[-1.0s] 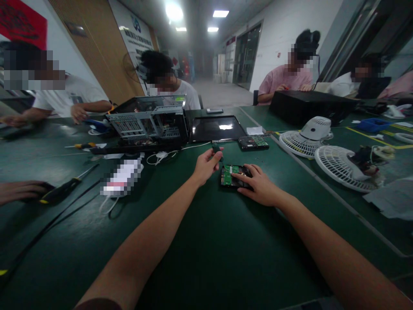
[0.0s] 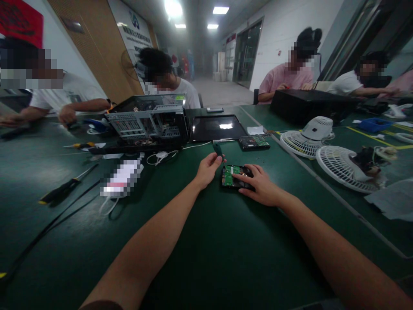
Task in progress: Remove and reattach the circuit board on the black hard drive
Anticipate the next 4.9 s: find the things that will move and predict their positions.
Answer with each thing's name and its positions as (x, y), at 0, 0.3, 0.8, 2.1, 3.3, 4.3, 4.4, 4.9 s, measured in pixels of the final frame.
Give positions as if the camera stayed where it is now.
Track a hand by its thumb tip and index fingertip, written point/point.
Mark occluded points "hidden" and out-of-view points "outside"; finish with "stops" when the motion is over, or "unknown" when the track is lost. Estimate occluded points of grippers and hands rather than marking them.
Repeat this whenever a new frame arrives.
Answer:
black hard drive with green circuit board: (236, 177) (233, 180) (231, 187) (223, 185) (224, 180) stops
dark green-handled screwdriver: (219, 152) (222, 154) (227, 155) (233, 159) (246, 160) stops
left hand: (223, 157)/(224, 157) (223, 156)/(227, 157) (226, 159)/(229, 159) (243, 206)/(227, 180) (224, 197)/(229, 178) stops
right hand: (241, 189)/(233, 174) (237, 194)/(233, 174) (231, 193)/(229, 177) (233, 154)/(230, 143) (245, 161)/(251, 144) (244, 163)/(251, 145) (245, 164)/(252, 144) (246, 163)/(258, 149)

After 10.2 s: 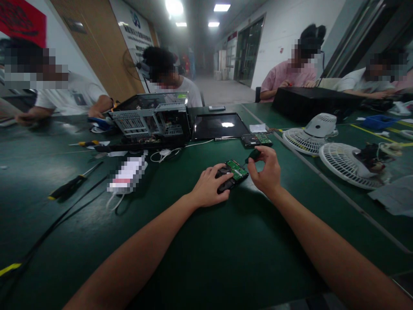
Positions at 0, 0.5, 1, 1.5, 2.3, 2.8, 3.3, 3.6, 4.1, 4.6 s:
dark green-handled screwdriver: (250, 157) (250, 156) (251, 156) (279, 150) (285, 171) (254, 171) (251, 172) (251, 172) (261, 168) (265, 185)
left hand: (227, 192)/(234, 174) (227, 191)/(234, 174) (227, 192)/(234, 174) (228, 192)/(234, 174) (228, 192)/(234, 174) (228, 192)/(234, 174) (228, 192)/(234, 174) (228, 192)/(234, 174) (228, 192)/(234, 174) (231, 177)/(223, 159)
right hand: (251, 160)/(258, 149) (249, 161)/(256, 147) (250, 160)/(259, 147) (272, 153)/(281, 139) (266, 160)/(266, 161) (246, 170)/(246, 171) (244, 172)/(244, 173) (244, 172)/(243, 173) (250, 164)/(251, 166) (248, 172)/(248, 175)

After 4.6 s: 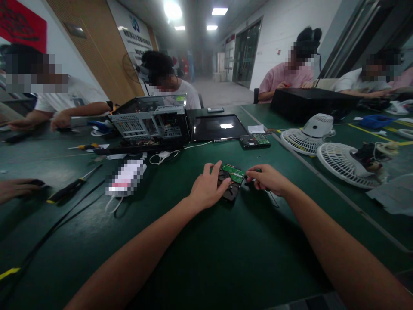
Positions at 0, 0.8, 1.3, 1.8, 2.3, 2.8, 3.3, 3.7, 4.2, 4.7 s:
black hard drive with green circuit board: (229, 183) (233, 190) (237, 192) stops
dark green-handled screwdriver: (263, 186) (261, 164) (256, 161) (254, 161) (253, 161) (251, 161) stops
left hand: (229, 178)/(221, 161) (215, 185)/(223, 170) (226, 197)/(229, 177) stops
right hand: (246, 173)/(246, 176) (260, 154)/(262, 152) (257, 154)/(260, 152) (251, 158)/(256, 154) (250, 158)/(254, 154) (250, 156)/(248, 152) (259, 151)/(249, 149) (258, 153)/(252, 152) (258, 152)/(254, 152) (256, 154)/(252, 155)

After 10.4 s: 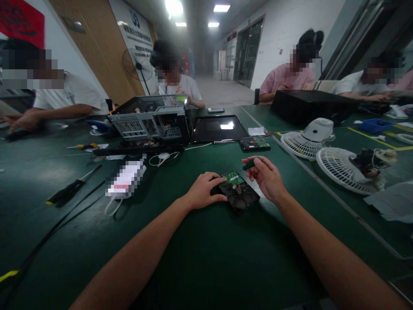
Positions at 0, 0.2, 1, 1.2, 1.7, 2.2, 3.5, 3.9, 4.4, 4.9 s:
black hard drive with green circuit board: (239, 193) (239, 191) (239, 187) (238, 185) (237, 183) stops
dark green-handled screwdriver: (247, 166) (249, 164) (249, 159) (248, 157) (243, 150) (244, 149) (243, 150) (243, 151) stops
left hand: (226, 199)/(228, 179) (225, 197)/(227, 178) (225, 192)/(228, 175) (225, 190)/(226, 173) (225, 187)/(225, 171) (225, 175)/(225, 171) (226, 187)/(226, 169) stops
right hand: (255, 160)/(251, 160) (256, 158)/(252, 158) (262, 153)/(250, 153) (258, 151)/(249, 151) (244, 142)/(242, 144) (251, 144)/(242, 143) (248, 147)/(243, 144) (244, 146)/(243, 145) (246, 146)/(242, 143) (242, 147)/(243, 150)

